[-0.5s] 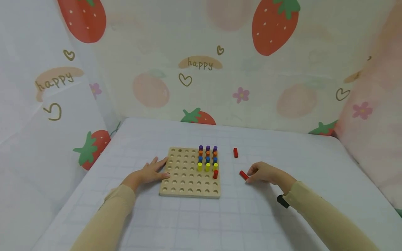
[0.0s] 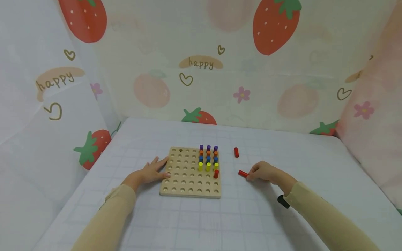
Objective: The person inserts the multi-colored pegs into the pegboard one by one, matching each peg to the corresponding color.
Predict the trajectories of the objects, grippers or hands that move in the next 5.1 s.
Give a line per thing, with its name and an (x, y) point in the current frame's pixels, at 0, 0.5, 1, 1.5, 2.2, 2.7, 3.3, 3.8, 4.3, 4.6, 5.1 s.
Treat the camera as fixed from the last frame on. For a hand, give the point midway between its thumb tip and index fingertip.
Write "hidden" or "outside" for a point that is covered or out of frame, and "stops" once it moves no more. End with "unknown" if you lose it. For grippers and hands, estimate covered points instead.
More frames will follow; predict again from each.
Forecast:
red wooden peg: (244, 174) (245, 167) (233, 161) (221, 161) (213, 167) (211, 170) (209, 173) stops
right hand: (243, 175) (242, 168) (232, 157) (220, 156) (213, 160) (209, 161) (207, 164) (223, 155) (235, 151) (233, 153) (232, 154)

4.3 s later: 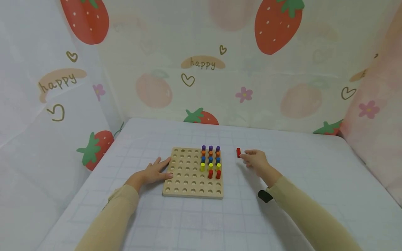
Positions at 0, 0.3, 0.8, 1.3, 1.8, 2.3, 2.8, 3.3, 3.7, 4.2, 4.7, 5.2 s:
red wooden peg: (239, 152) (239, 152) (238, 151) (238, 152) (237, 154) (238, 154) (232, 155) (225, 158) (218, 162) (210, 166) (207, 169) (205, 172)
right hand: (237, 152) (235, 154) (234, 154) (235, 154) (235, 156) (236, 155) (231, 153) (224, 154) (219, 157) (210, 161) (207, 165) (204, 168)

